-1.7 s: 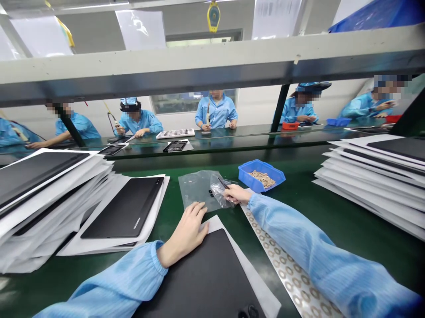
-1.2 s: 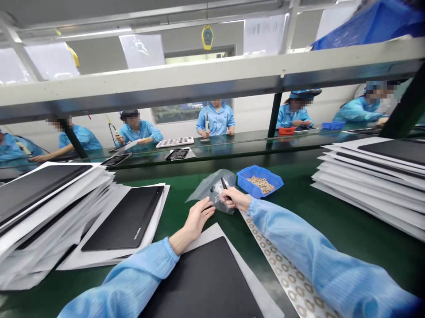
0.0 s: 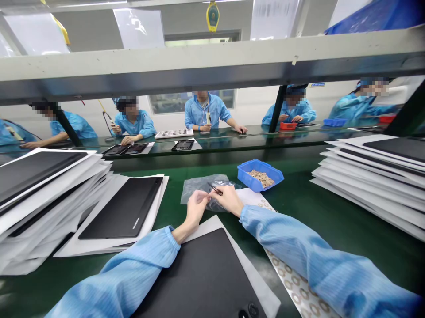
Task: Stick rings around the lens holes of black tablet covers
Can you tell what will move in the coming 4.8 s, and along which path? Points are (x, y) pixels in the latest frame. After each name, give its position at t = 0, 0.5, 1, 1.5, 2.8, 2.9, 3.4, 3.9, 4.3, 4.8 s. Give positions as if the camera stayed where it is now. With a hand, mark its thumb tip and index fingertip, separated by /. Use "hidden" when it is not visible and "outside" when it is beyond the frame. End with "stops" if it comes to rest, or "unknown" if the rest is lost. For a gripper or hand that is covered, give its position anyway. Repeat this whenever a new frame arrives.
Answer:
black tweezers: (215, 189) (217, 188) (226, 181) (263, 278) (311, 297) (303, 309) (301, 309) (303, 314) (304, 314) (302, 311)
left hand: (209, 192)/(209, 191) (209, 193)/(209, 192) (210, 205)/(207, 216) (239, 278)/(225, 287) (240, 303)/(257, 304) (240, 303)/(255, 304) (239, 309)/(255, 316) (242, 313)/(257, 315) stops
right hand: (211, 193)/(212, 200) (210, 192)/(212, 194) (218, 191)/(219, 195) (263, 305)/(262, 312) (296, 280)/(284, 310) (282, 295)/(274, 308) (279, 302)/(276, 298) (274, 301)/(276, 302) stops

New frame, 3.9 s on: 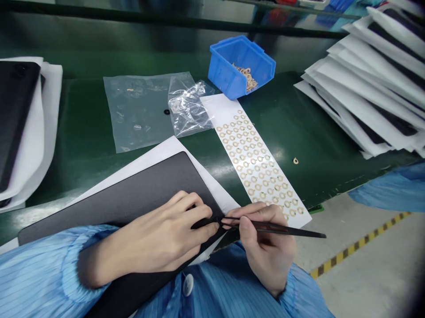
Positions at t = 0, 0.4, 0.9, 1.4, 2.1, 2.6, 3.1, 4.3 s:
black tweezers: (272, 228) (273, 227) (270, 225) (270, 223) (272, 224) (275, 224) (274, 226) (149, 95)
left hand: (205, 237)/(220, 229) (205, 236)/(219, 229) (205, 236)/(219, 230) (205, 235)/(219, 230) (205, 235)/(219, 229) (204, 237)/(219, 229) (206, 237)/(218, 229) (201, 229)/(207, 226)
right hand: (240, 217)/(244, 222) (240, 217)/(244, 223) (240, 216)/(246, 222) (239, 215)/(244, 221) (240, 216)/(245, 224) (244, 216)/(248, 220) (243, 218)/(247, 221) (136, 114)/(145, 115)

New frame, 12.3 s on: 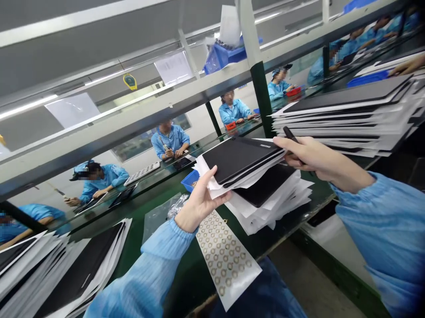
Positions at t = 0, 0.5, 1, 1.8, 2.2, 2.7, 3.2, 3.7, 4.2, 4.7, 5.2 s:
black tweezers: (291, 136) (282, 169) (175, 282) (223, 228) (198, 201) (201, 201) (180, 222) (191, 252) (191, 252) (190, 255) (192, 257)
stack of black tablet covers with white sheets: (239, 159) (216, 172) (132, 285) (125, 288) stops
small gold adhesive ring: hidden hidden hidden hidden hidden hidden (171, 253) (173, 281) (171, 281) (174, 282) hidden
left hand: (217, 168)/(220, 169) (195, 181)/(203, 186) (97, 303)/(122, 284) (150, 249)/(154, 229) (170, 248)/(174, 236) (191, 225)/(196, 225) unknown
right hand: (272, 141)/(285, 152) (258, 169)/(266, 176) (149, 302)/(157, 281) (216, 236)/(226, 238) (190, 196)/(198, 210) (193, 203)/(200, 205) (173, 222)/(181, 228) (185, 251)/(188, 262) (183, 251)/(188, 262) (183, 257)/(184, 263) (186, 264)/(183, 261)

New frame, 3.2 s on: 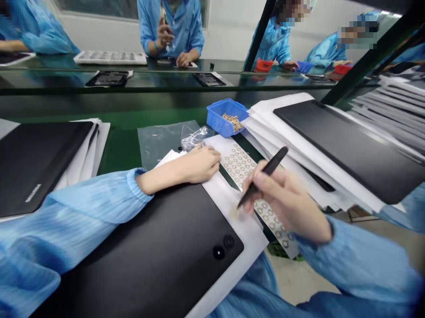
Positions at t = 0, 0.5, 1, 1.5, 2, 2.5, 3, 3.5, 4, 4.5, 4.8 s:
black tweezers: (263, 177) (268, 221) (270, 221) (279, 229) (289, 235) (282, 241) (239, 105) (189, 125) (180, 141) (178, 139) (175, 133)
clear plastic bag: (171, 141) (171, 141) (171, 141) (171, 141) (171, 141) (171, 141) (171, 141) (171, 141) (171, 141) (164, 139) (164, 135)
small gold adhesive ring: (234, 213) (231, 246) (230, 245) (230, 245) hidden hidden hidden hidden hidden hidden hidden
right hand: (251, 172)/(249, 182) (258, 216)/(254, 228) (257, 216)/(252, 227) (260, 227)/(257, 231) (265, 236)/(264, 234) (265, 245)/(263, 247) (235, 99)/(237, 100) (189, 132)/(191, 134) (175, 149)/(179, 149) (172, 144)/(175, 143) (170, 139)/(171, 135)

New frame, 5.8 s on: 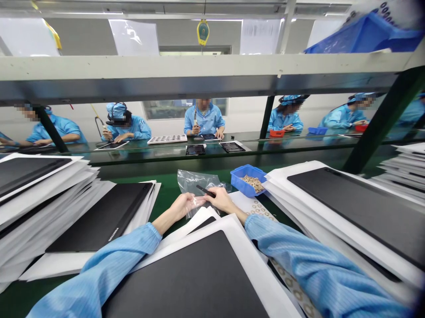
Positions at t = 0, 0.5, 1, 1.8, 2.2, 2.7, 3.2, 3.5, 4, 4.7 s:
black tweezers: (206, 191) (208, 192) (210, 191) (213, 173) (275, 296) (280, 309) (264, 308) (341, 308) outside outside
clear plastic bag: (198, 188) (199, 188) (199, 189) (202, 194) (205, 200) stops
left hand: (195, 186)/(199, 188) (195, 187)/(198, 187) (196, 187)/(199, 187) (188, 195)/(183, 188) (208, 258)/(209, 246) outside outside outside outside outside
right hand: (202, 194)/(204, 194) (203, 195)/(206, 196) (205, 194)/(208, 197) (209, 183)/(212, 186) (262, 312)/outside outside outside (301, 291)/outside (282, 317)/outside outside

